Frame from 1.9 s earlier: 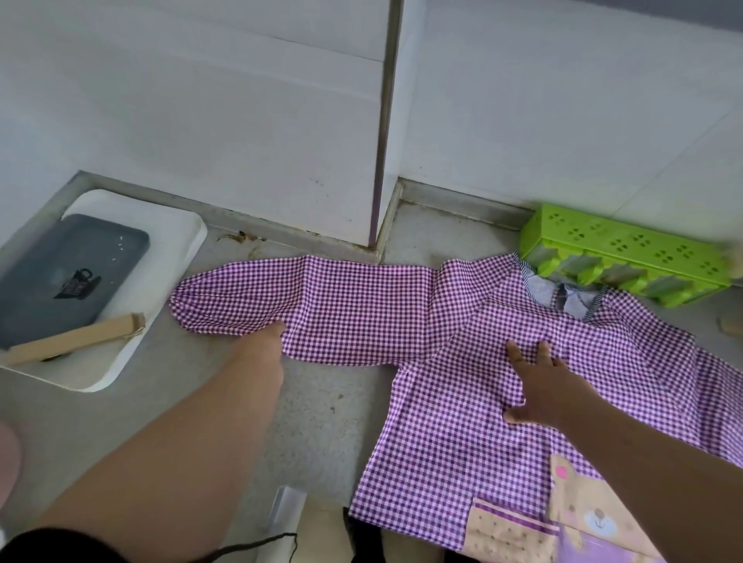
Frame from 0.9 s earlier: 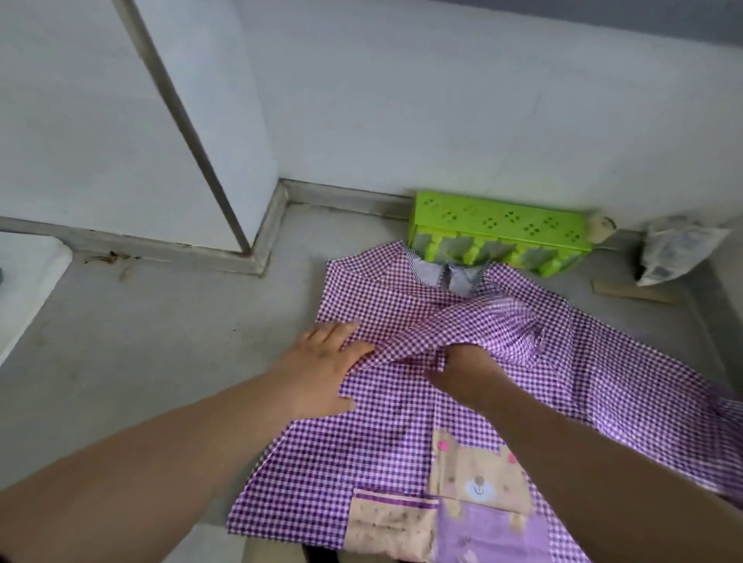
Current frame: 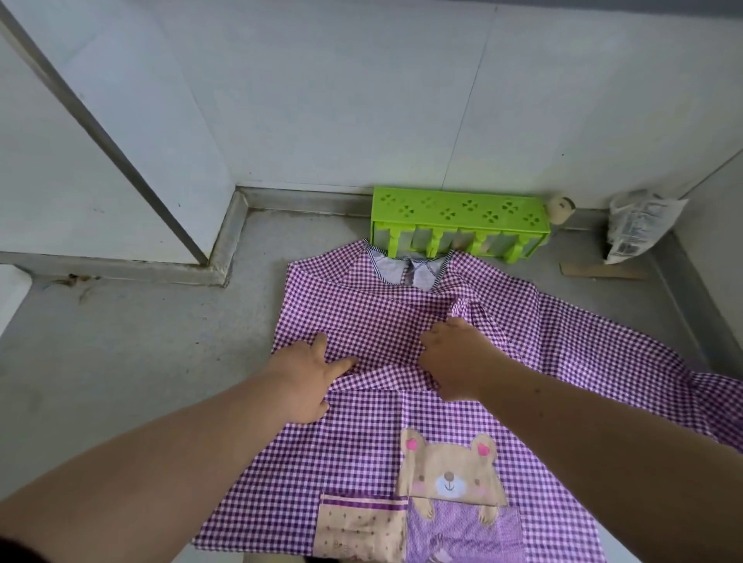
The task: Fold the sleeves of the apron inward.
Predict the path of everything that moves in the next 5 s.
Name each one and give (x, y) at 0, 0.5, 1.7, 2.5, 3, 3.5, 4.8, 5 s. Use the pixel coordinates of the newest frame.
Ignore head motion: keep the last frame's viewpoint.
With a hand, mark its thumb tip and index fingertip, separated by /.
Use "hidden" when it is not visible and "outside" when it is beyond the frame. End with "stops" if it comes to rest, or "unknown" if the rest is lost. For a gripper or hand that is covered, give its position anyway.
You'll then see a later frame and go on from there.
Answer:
purple checkered apron: (404, 392) (406, 394) (412, 398) (425, 406) (406, 404) (405, 403) (401, 396) (399, 395)
left hand: (333, 401)/(357, 351) (334, 409)/(350, 341) (411, 418)/(433, 371) (418, 407)/(427, 359) (343, 370)/(327, 348) (338, 302)/(329, 289) (303, 299)/(315, 285) (297, 319)/(302, 278)
right hand: (439, 379)/(436, 366) (503, 326)/(493, 319) (633, 433)/(638, 449) (693, 318)/(725, 301) (459, 381)/(437, 360) (465, 386)/(440, 382) (445, 383)/(445, 336) (444, 378)/(445, 325)

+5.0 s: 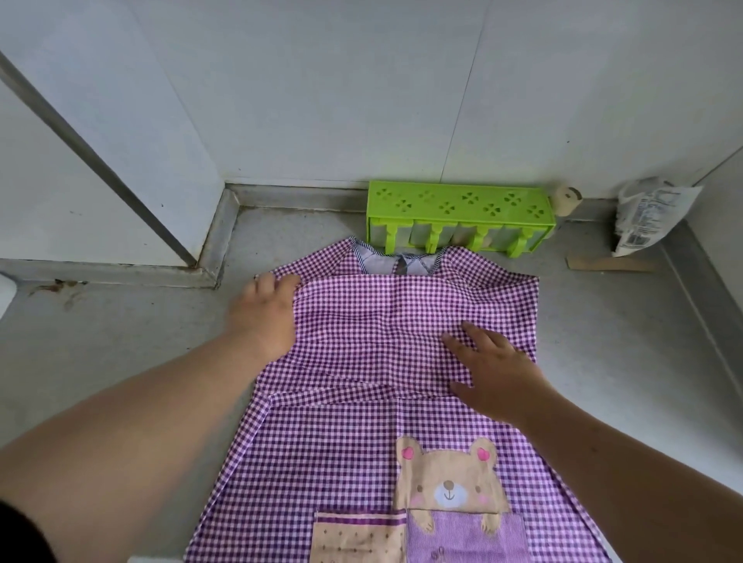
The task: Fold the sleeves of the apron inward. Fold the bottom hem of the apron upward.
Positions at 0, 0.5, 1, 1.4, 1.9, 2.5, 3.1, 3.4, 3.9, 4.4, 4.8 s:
purple checkered apron: (398, 400) (390, 401) (390, 401) (389, 412) (397, 437) (391, 437) (383, 499) (386, 527) (375, 509) (367, 540) (362, 530)
left hand: (291, 321)/(296, 279) (312, 366)/(330, 323) (250, 452)/(257, 398) (239, 486)/(207, 447) (225, 551)/(214, 551) (206, 534)/(215, 501) outside/(225, 543) (180, 545)/(211, 543) (206, 518)/(231, 512) outside/(253, 543) outside
right hand: (446, 380)/(446, 325) (390, 419)/(377, 357) (383, 430)/(378, 361) (349, 521)/(352, 428) (419, 514)/(439, 453) outside outside outside outside outside outside

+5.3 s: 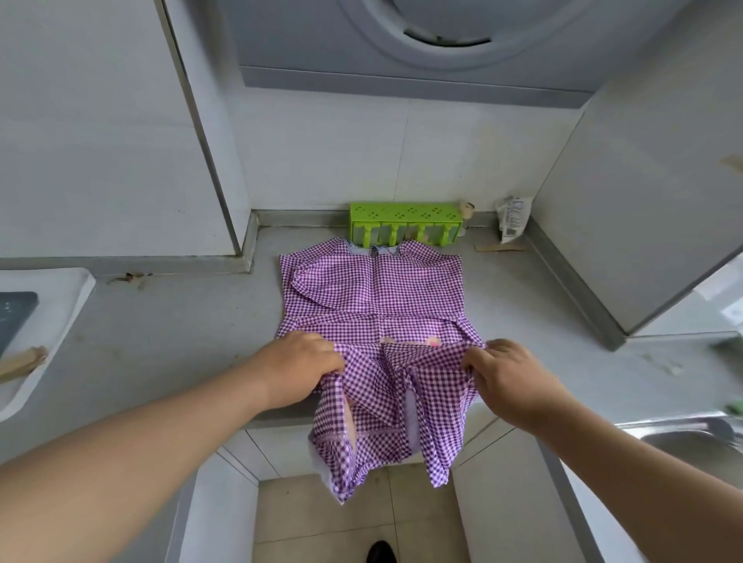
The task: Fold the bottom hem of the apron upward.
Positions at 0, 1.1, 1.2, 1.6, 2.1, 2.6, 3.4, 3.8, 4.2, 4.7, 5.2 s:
purple checkered apron: (381, 352) (389, 321) (390, 320) (399, 333) (400, 306) (378, 302) (374, 315) (377, 313) (377, 310) (374, 314) (376, 316)
left hand: (331, 367)/(334, 377) (294, 278)/(309, 289) (300, 275)/(317, 293) (323, 285)/(334, 303) (308, 239)/(322, 258) (295, 231)/(303, 244) (295, 264)/(284, 244) (323, 264)/(337, 238) (328, 240)/(326, 246) (342, 277)/(340, 254) (347, 293)/(342, 287)
right hand: (474, 366)/(468, 370) (545, 298)/(532, 302) (542, 296)/(528, 300) (519, 296)/(516, 298) (512, 252)/(496, 231) (454, 239)/(455, 223) (426, 264)/(419, 251) (415, 257)/(400, 236) (409, 244)/(406, 243) (394, 263)/(393, 244) (391, 290)/(392, 275)

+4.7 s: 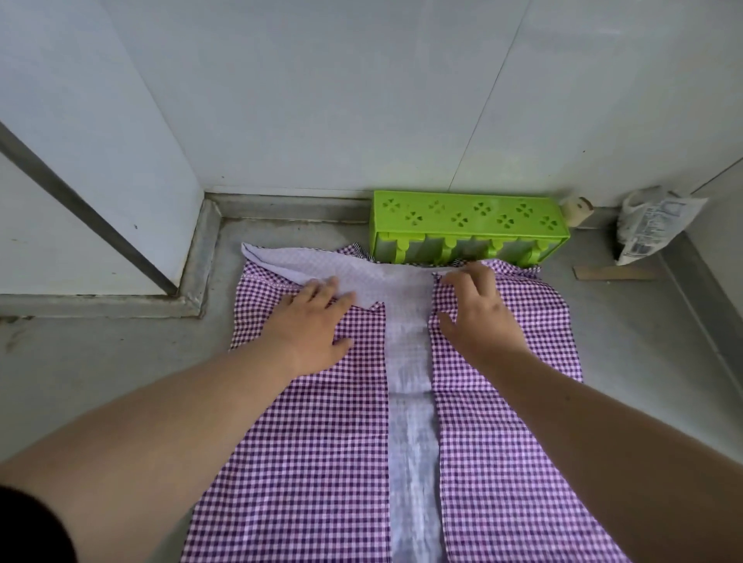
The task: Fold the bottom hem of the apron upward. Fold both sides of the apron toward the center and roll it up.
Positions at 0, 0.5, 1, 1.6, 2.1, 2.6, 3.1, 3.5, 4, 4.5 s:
purple checkered apron: (406, 412) (410, 424) (410, 424) (418, 434) (440, 528) outside (456, 520) (427, 450) (419, 437) (418, 434)
left hand: (354, 338)/(353, 288) (362, 383)/(353, 365) (404, 538)/(391, 448) outside/(353, 510) outside outside (323, 458)/(317, 455) (325, 361)/(311, 362) (379, 426)/(388, 378) (386, 443)/(401, 382)
right hand: (446, 317)/(446, 280) (440, 380)/(441, 341) (474, 561)/(488, 469) outside/(525, 557) outside outside (622, 456)/(594, 437) (552, 370)/(533, 368) (514, 365)/(502, 347) (419, 369)/(413, 372)

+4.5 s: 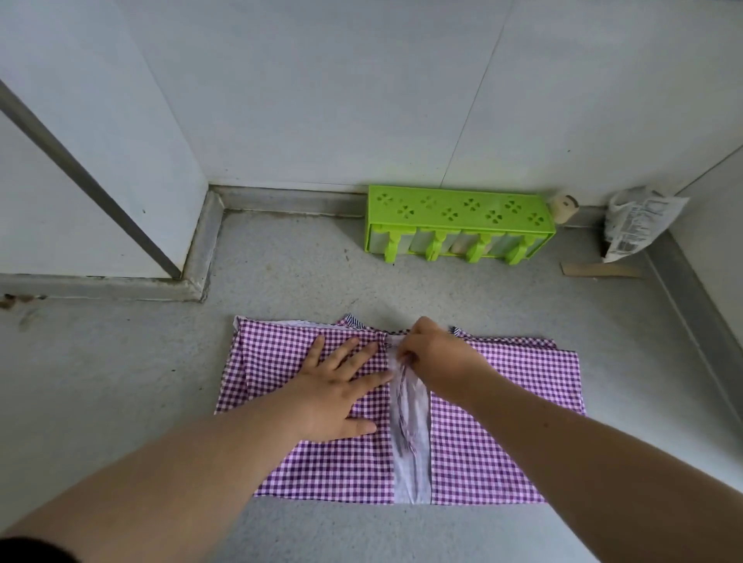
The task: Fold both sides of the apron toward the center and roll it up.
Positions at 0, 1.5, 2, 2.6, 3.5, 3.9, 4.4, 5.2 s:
purple checkered apron: (404, 414) (409, 411) (409, 411) (409, 411) (417, 408) (417, 413) (417, 411) (418, 405)
left hand: (374, 422)/(390, 366) (415, 437)/(453, 361) (408, 436)/(443, 354) (395, 442)/(388, 355) (265, 455)/(257, 444) (271, 457)/(262, 457) (286, 456)/(283, 429) (279, 445)/(236, 444)
right hand: (407, 353)/(402, 357) (470, 377)/(465, 340) (505, 405)/(529, 366) (439, 437)/(441, 373) (388, 481)/(382, 407) stops

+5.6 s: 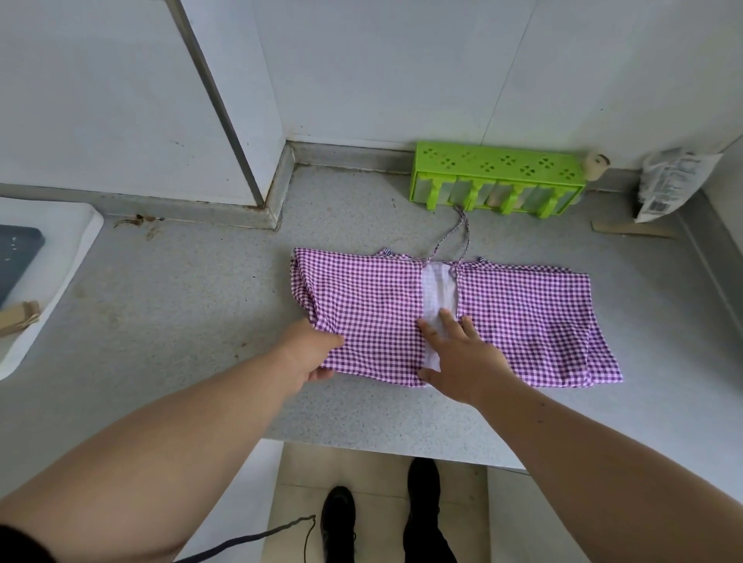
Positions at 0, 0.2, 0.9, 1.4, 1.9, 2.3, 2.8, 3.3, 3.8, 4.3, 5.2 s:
purple checkered apron: (447, 322) (430, 313) (493, 304) (485, 322) (481, 323) (482, 324) (482, 324) (482, 324) (480, 315) (494, 321) (493, 325)
left hand: (341, 338)/(337, 330) (320, 321)/(321, 315) (486, 300)/(489, 284) (504, 345)/(491, 327) (445, 366)/(447, 290) (444, 368)/(444, 295) (438, 374)/(446, 294) (423, 370)/(438, 306) (411, 368)/(436, 324) (432, 310)/(419, 314) (438, 321)/(435, 308)
right hand: (417, 369)/(422, 314) (442, 344)/(452, 303) (501, 338)/(487, 319) (532, 334)/(553, 330) (558, 348)/(574, 312) (453, 305)/(453, 273) (527, 289)/(538, 255) (486, 380)/(502, 318) (522, 353)/(508, 344) (532, 312)/(535, 281) (484, 319)/(474, 295)

